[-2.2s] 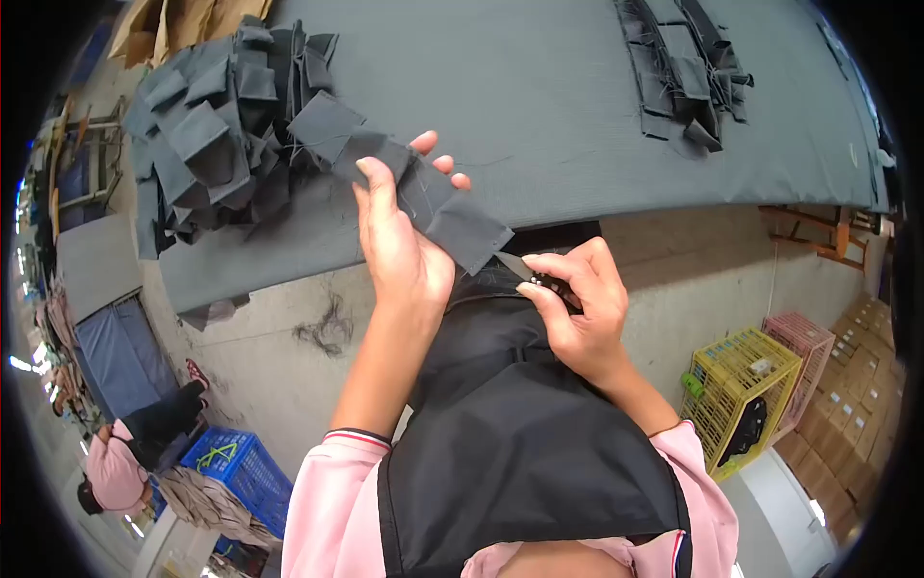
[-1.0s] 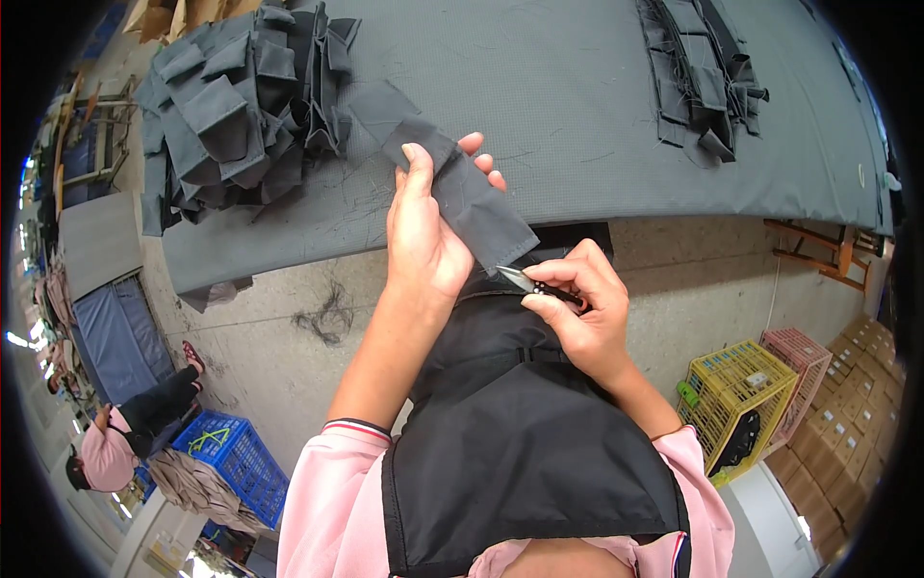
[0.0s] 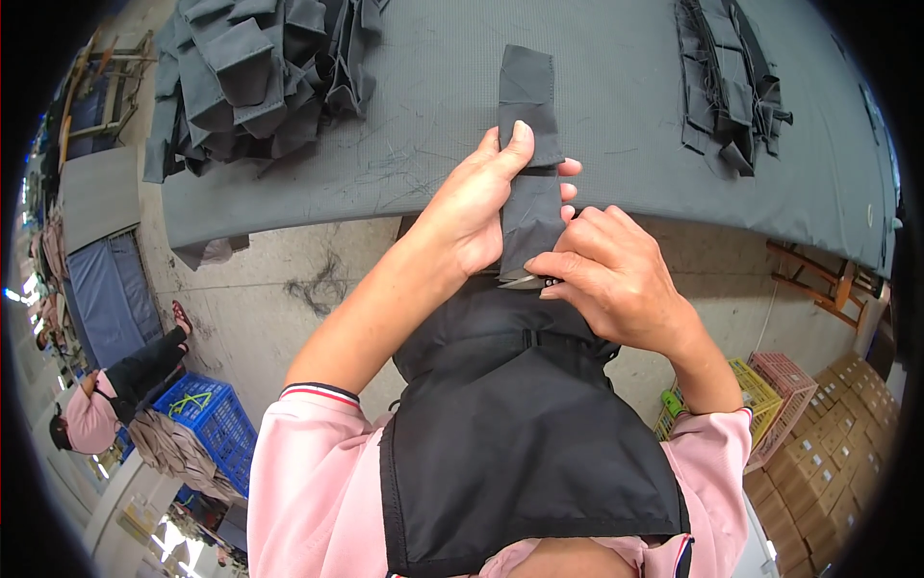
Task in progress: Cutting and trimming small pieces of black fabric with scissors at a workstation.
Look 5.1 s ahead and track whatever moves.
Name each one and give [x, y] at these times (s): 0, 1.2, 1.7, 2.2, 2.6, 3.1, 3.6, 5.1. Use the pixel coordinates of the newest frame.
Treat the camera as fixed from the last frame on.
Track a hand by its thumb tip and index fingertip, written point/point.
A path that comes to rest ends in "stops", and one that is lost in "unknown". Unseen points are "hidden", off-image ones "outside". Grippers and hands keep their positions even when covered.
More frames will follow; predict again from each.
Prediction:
black thread snips with orange loop: [540, 282] [563, 332] [509, 353] [579, 257] [561, 257] [553, 264] [555, 269] [551, 291]
dark grey sewn fabric strip: [531, 162] [529, 167] [512, 167] [513, 142] [514, 144] [504, 144] [499, 149] [503, 162]
left hand: [523, 113]/[537, 141] [525, 125]/[537, 144] [516, 122]/[520, 125] [509, 122]/[511, 128] [510, 141]/[513, 140] [504, 150]/[501, 138] [496, 161]/[498, 147] [495, 164]/[509, 140]
right hand: [549, 295]/[539, 262] [567, 341]/[565, 304] [520, 326]/[508, 309] [570, 267]/[584, 234] [568, 271]/[570, 246] [565, 279]/[562, 253] [558, 286]/[559, 260] [526, 282]/[520, 271]

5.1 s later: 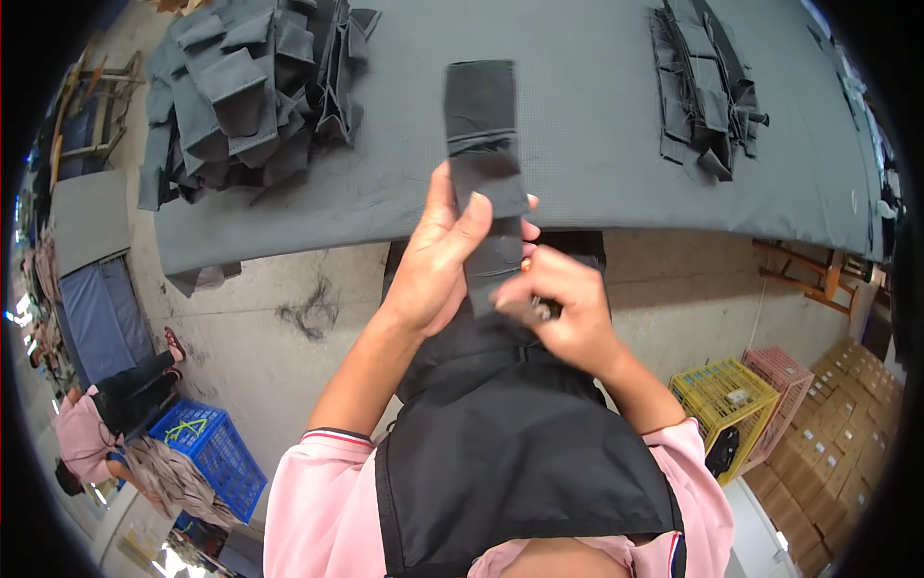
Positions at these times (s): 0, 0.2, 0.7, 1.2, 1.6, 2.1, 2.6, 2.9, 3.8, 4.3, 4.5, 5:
black thread snips with orange loop: [540, 308] [519, 321] [517, 282] [606, 263] [543, 285] [535, 285] [559, 273] [558, 238] [569, 291] [552, 239] [550, 237] [563, 289]
dark grey sewn fabric strip: [489, 188] [474, 190] [487, 182] [482, 182] [479, 188] [479, 190] [492, 193] [509, 237] [506, 255] [521, 265] stops
left hand: [482, 191]/[494, 165] [462, 167]/[465, 147] [466, 175]/[470, 152] [471, 174]/[462, 149] [459, 172]/[475, 166] [466, 174]/[462, 154] [468, 178]/[465, 161] [510, 252]/[487, 188] [514, 268]/[515, 253] [522, 278]/[525, 264] stops
right hand: [516, 301]/[509, 290] [500, 324]/[504, 324] [516, 272]/[516, 258] [572, 253]/[589, 243] [536, 296]/[550, 270] [535, 298]/[547, 271] [551, 281]/[562, 258] [537, 252]/[539, 208] [537, 276]/[549, 257] [559, 255]/[563, 219] [564, 252]/[560, 222] [558, 275]/[555, 238]

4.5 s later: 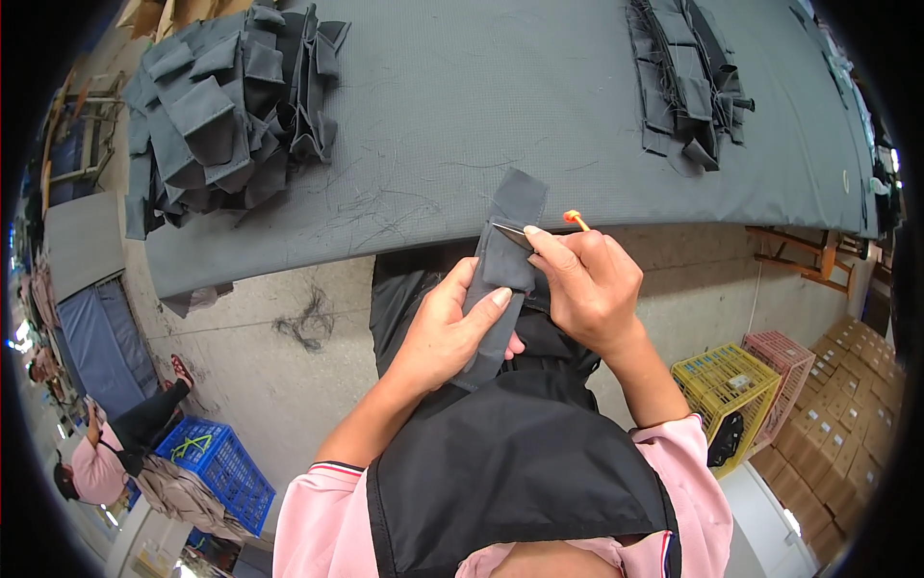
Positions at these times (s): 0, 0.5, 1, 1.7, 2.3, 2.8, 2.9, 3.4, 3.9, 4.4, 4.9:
black thread snips with orange loop: [528, 243] [546, 294] [524, 209] [547, 276] [546, 278] [552, 283] [539, 277] [545, 264] [602, 252] [577, 326] [515, 319]
dark grey sewn fabric strip: [502, 275] [499, 276] [491, 280] [483, 282] [484, 281] [490, 281] [493, 285] [490, 277] [470, 277] [460, 254] [478, 248]
left hand: [507, 287]/[510, 275] [506, 288]/[511, 271] [514, 320]/[490, 270] [501, 297]/[486, 257] [503, 300]/[479, 273] [508, 303]/[491, 272] [509, 306]/[491, 277] [503, 298]/[486, 277] [458, 234]/[471, 235] [448, 204]/[452, 213] [468, 175]/[467, 215]
right hand: [544, 257]/[537, 228] [540, 280]/[533, 244] [501, 216]/[500, 222] [541, 287]/[548, 261] [546, 288]/[549, 262] [543, 288]/[551, 262] [535, 287]/[544, 261] [531, 282]/[539, 256] [569, 247]/[549, 260] [534, 315]/[535, 293] [499, 299]/[495, 277]

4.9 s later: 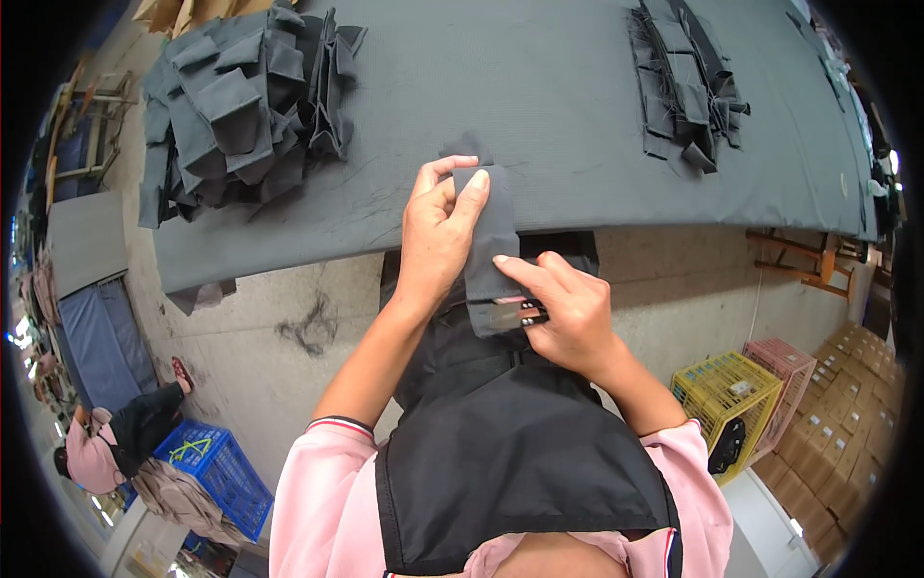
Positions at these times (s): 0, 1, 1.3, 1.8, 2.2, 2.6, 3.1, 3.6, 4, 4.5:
black thread snips with orange loop: [525, 311] [552, 255] [536, 244] [527, 246] [522, 251] [526, 256] [555, 260] [535, 197] [564, 282] [558, 286]
dark grey sewn fabric strip: [491, 243] [485, 243] [493, 239] [489, 242] [488, 247] [488, 247] [491, 247] [496, 266] [500, 265] [495, 256]
left hand: [482, 173]/[479, 212] [488, 240]/[473, 251] [496, 242]/[481, 252] [499, 257]/[475, 257] [500, 261]/[473, 261] [503, 263]/[473, 262] [488, 237]/[457, 263] [487, 235]/[489, 250] [485, 224]/[462, 256] [486, 219]/[464, 253]
right hand: [510, 292]/[507, 269] [541, 263]/[557, 229] [528, 256]/[542, 224] [527, 256]/[533, 228] [522, 261]/[526, 234] [525, 265]/[530, 238] [532, 279]/[540, 233] [508, 208]/[513, 211] [532, 292]/[547, 261] [533, 314]/[548, 292]

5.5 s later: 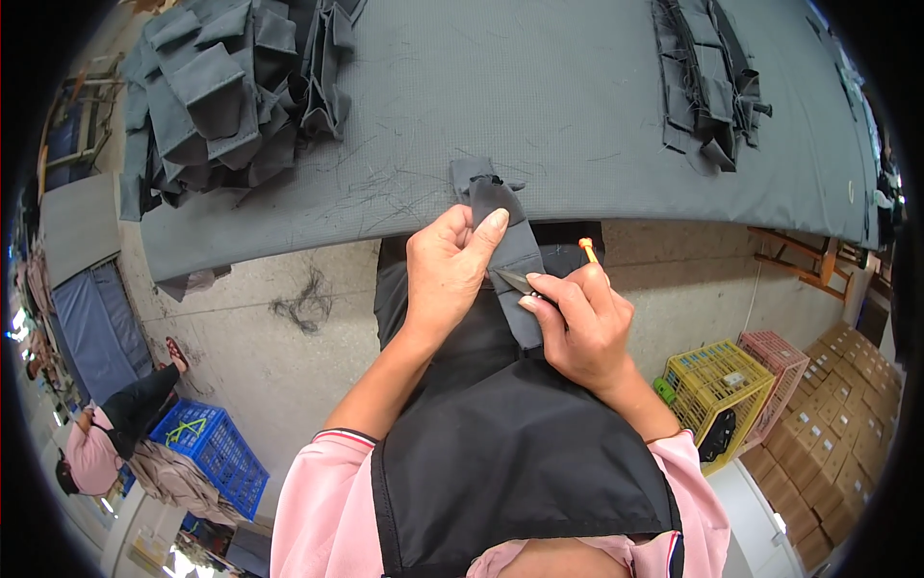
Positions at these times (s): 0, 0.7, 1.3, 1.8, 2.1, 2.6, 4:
black thread snips with orange loop: [530, 289] [557, 275] [597, 255] [636, 215] [728, 106] [705, 88] [542, 156]
dark grey sewn fabric strip: [508, 251] [501, 252] [493, 198] [371, 59] [294, 35] [325, 53] [325, 53]
dark grey sewn fabric strip: [715, 81] [715, 81] [715, 81] [715, 81] [715, 81] [703, 43] [521, 134]
left hand: [500, 210]/[486, 245] [494, 213]/[485, 231] [471, 163]/[483, 143] [380, 108]/[371, 96] [321, 80]/[299, 80] [468, 105]/[480, 68] [515, 181]/[504, 122]
right hand: [528, 300]/[542, 280] [555, 281]/[568, 264] [561, 254]/[567, 248] [606, 201]/[585, 202] [707, 88]/[716, 86] [693, 91]/[720, 79] [529, 164]/[549, 139]

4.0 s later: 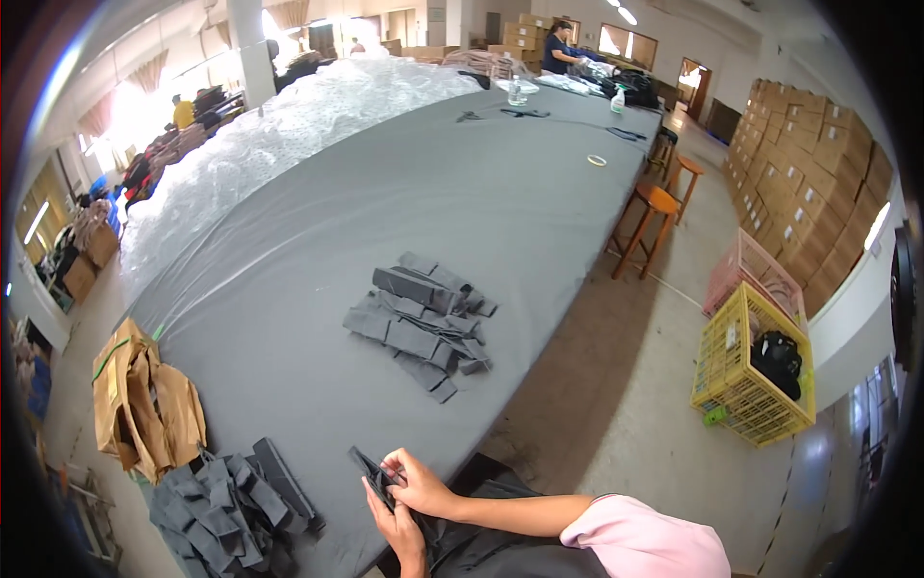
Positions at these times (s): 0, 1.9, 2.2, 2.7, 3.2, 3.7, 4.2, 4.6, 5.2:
black thread snips with orange loop: [394, 477] [430, 511] [429, 519] [426, 541] [428, 552] [431, 547] [426, 557] [458, 547] [440, 528]
dark grey sewn fabric strip: [375, 477] [419, 539] [415, 551] [417, 564] [422, 568] [419, 569] [421, 573] [421, 536] [386, 531]
left hand: [396, 498]/[367, 476] [381, 507]/[409, 517] [384, 511]/[416, 525] [389, 523]/[421, 537] [399, 523]/[430, 536] [399, 529]/[427, 542] [403, 528]/[430, 545] [415, 532]/[403, 516] [419, 543]/[394, 529]
right hand: [393, 486]/[389, 467] [432, 517]/[415, 505] [439, 519]/[420, 513] [443, 531]/[424, 527] [440, 539]/[429, 539] [447, 539]/[431, 534] [443, 546]/[431, 545] [466, 540]/[436, 536] [447, 533]/[428, 519]

